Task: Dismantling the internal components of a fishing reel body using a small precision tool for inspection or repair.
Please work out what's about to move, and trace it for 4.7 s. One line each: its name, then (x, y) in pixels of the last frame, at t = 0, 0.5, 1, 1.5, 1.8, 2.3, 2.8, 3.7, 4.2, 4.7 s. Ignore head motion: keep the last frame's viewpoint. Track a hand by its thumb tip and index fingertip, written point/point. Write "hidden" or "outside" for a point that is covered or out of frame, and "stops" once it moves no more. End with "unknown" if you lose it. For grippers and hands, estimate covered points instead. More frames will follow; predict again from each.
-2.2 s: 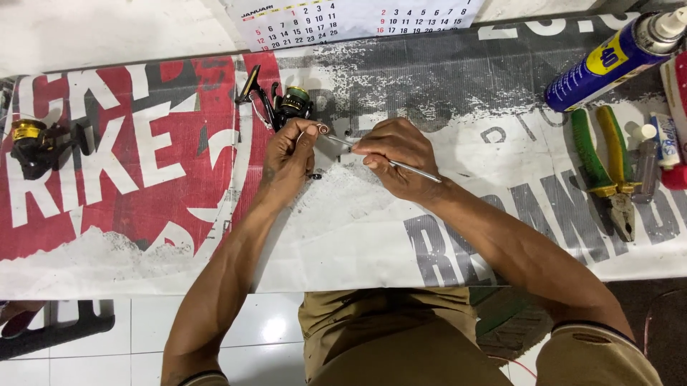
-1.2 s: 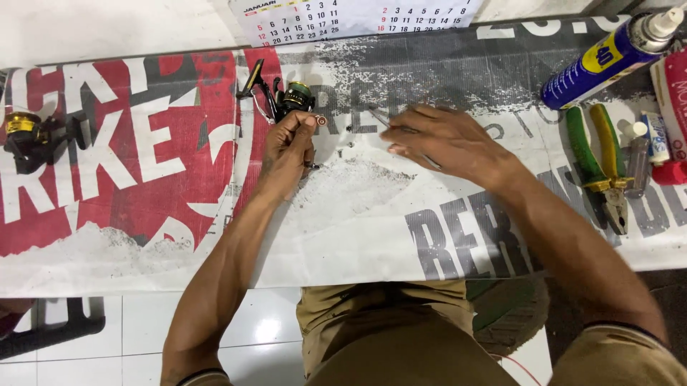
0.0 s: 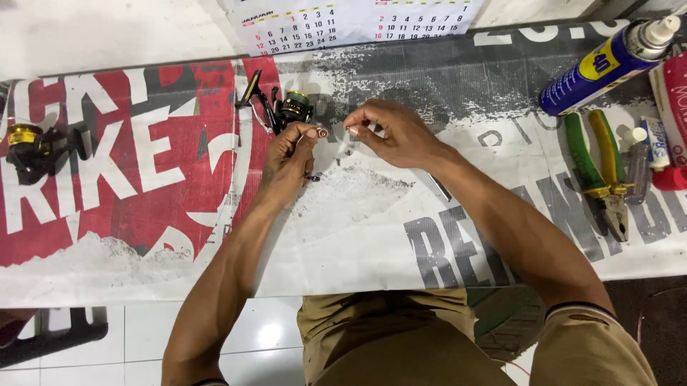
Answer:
tiny metal line roller: (349, 129) (344, 123) (350, 129) (350, 128) (346, 130) (340, 129) (339, 136) (335, 140) stops
left hand: (311, 133)/(322, 137) (315, 138)/(325, 140) (316, 136)/(327, 139) (316, 137)/(327, 141) (318, 135)/(329, 140) (315, 140)/(326, 144) (321, 139)/(332, 145) (323, 139)/(334, 151) stops
right hand: (355, 131)/(349, 130) (353, 119)/(345, 120) (354, 126)/(344, 121) (358, 131)/(343, 125) (352, 132)/(342, 125) (342, 128)/(337, 128) (342, 135)/(340, 131) (337, 144)/(338, 136) stops

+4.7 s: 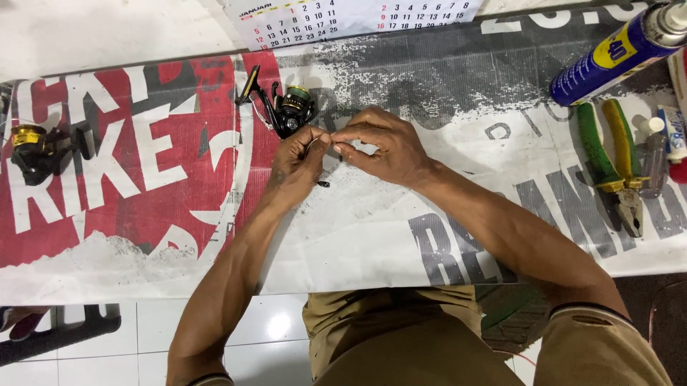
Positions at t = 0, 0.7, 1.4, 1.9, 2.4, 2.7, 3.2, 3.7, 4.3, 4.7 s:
left hand: (326, 136)/(334, 149) (325, 137)/(333, 143) (321, 136)/(328, 134) (322, 135)/(330, 132) (323, 136)/(332, 144) (326, 136)/(333, 144) (325, 136)/(334, 142) (327, 137)/(338, 142) (324, 139)/(335, 141) (320, 138)/(325, 133)

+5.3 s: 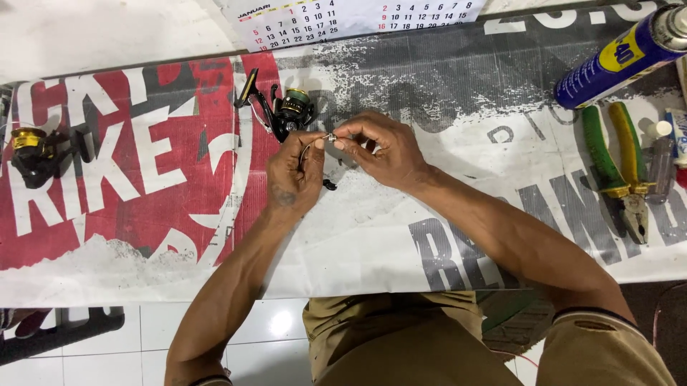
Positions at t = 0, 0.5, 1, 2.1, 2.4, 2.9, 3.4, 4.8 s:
curved metal bail wire: (302, 151) (304, 151) (303, 150) (302, 152) (304, 153) (303, 152) (303, 150) (254, 131)
tiny metal line roller: (331, 137) (332, 137) (333, 136) (332, 137) (333, 138) (333, 137) (332, 136) (274, 112)
left hand: (317, 143)/(325, 136) (316, 144)/(325, 138) (316, 142)/(324, 134) (319, 142)/(328, 136) (319, 144)/(327, 137) (317, 144)/(326, 137) (320, 142)/(328, 135) (267, 118)/(272, 123)
right hand: (339, 138)/(338, 133) (342, 137)/(338, 130) (342, 137)/(337, 128) (343, 138)/(343, 131) (342, 139)/(344, 133) (342, 138)/(340, 133) (340, 139)/(342, 134) (367, 105)/(366, 86)

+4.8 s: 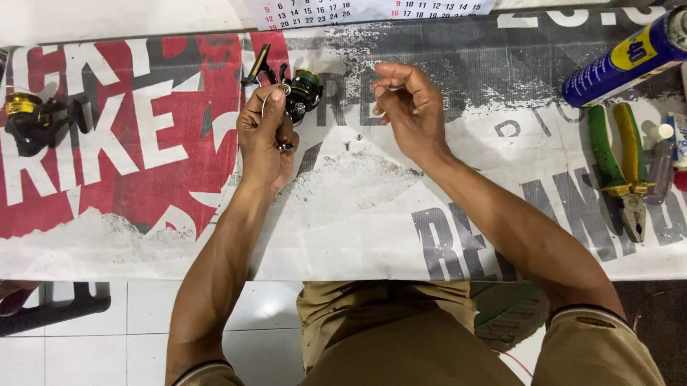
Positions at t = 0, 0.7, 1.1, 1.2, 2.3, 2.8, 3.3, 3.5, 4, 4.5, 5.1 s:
curved metal bail wire: (264, 107) (251, 103) (240, 99) (237, 100) (248, 105) (260, 107) (271, 109) (272, 109) (268, 109) (254, 108) (238, 109)
black fishing reel with green line: (296, 93) (296, 93) (293, 94) (293, 94) (355, 89) (351, 98) (343, 107) (340, 110) (341, 108) (338, 104) (317, 127)
tiny metal line roller: (286, 89) (270, 84) (258, 81) (257, 81) (270, 85) (283, 89) (297, 92) (298, 92) (293, 93) (273, 85) (253, 84)
left hand: (278, 95)/(282, 101) (262, 88)/(269, 92) (249, 86)/(255, 92) (247, 86)/(254, 91) (259, 89)/(262, 94) (274, 91)/(276, 98) (287, 95)/(289, 97) (292, 97)/(298, 97) (286, 95)/(289, 100) (268, 87)/(270, 90) (243, 85)/(248, 91)
right hand: (379, 90)/(379, 70) (342, 118)/(337, 94) (284, 140)/(287, 78) (292, 133)/(285, 80) (380, 78)/(325, 77) (377, 84)/(325, 93) (368, 87)/(322, 103) (365, 91)/(320, 106) (365, 105)/(317, 101) (349, 132)/(325, 90) (317, 157)/(304, 123)

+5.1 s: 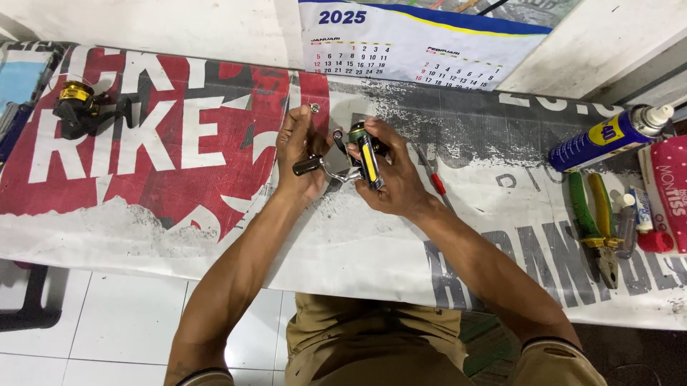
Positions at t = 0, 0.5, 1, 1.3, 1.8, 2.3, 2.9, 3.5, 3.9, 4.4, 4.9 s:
curved metal bail wire: (296, 127) (273, 118) (298, 126) (292, 125) (285, 117) (303, 122) (312, 129) (314, 129) (307, 126) (313, 133) (316, 136)
black fishing reel with green line: (361, 152) (375, 133) (347, 143) (344, 147) (348, 153) stops
tiny metal line roller: (315, 108) (291, 101) (326, 114) (318, 111) (309, 106) (329, 114) (340, 124) (342, 124) (352, 120) (346, 124) (346, 127)
left hand: (307, 108)/(308, 114) (283, 101)/(285, 107) (316, 110)/(317, 111) (308, 109)/(311, 111) (301, 102)/(305, 105) (325, 111)/(328, 113) (331, 117)/(333, 120) (332, 118)/(334, 123) (321, 115)/(324, 122) (332, 120)/(335, 125) (339, 123)/(340, 125)
right hand: (357, 177)/(351, 146) (372, 143)/(360, 130) (355, 146)/(343, 137) (343, 160)/(332, 151) (340, 181)/(324, 163) (358, 139)/(349, 118) (349, 137)/(342, 121) (351, 139)/(343, 124) (356, 130)/(358, 123) (352, 133)/(355, 128) (350, 140)/(365, 129)

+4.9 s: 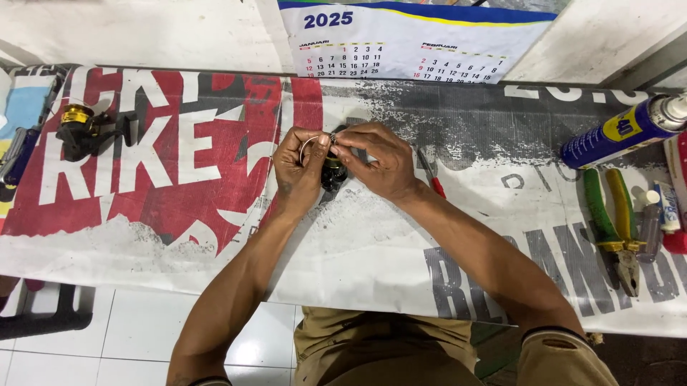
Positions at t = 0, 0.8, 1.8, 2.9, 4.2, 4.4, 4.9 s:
curved metal bail wire: (302, 149) (307, 155) (311, 158) (313, 156) (299, 133) (295, 130) (292, 127)
tiny metal line roller: (332, 138) (334, 139) (339, 140) (333, 143) (323, 124) (316, 122) (312, 118)
left hand: (325, 135)/(327, 136) (319, 141)/(327, 141) (322, 148)/(329, 143) (320, 141)/(333, 146) (315, 128)/(324, 127) (309, 126)/(318, 126) (307, 122)/(315, 121)
right hand: (338, 151)/(351, 140) (339, 148)/(344, 138) (344, 148)/(348, 134) (339, 149)/(340, 137) (362, 136)/(353, 129) (358, 148)/(343, 135) (350, 140)/(343, 130)

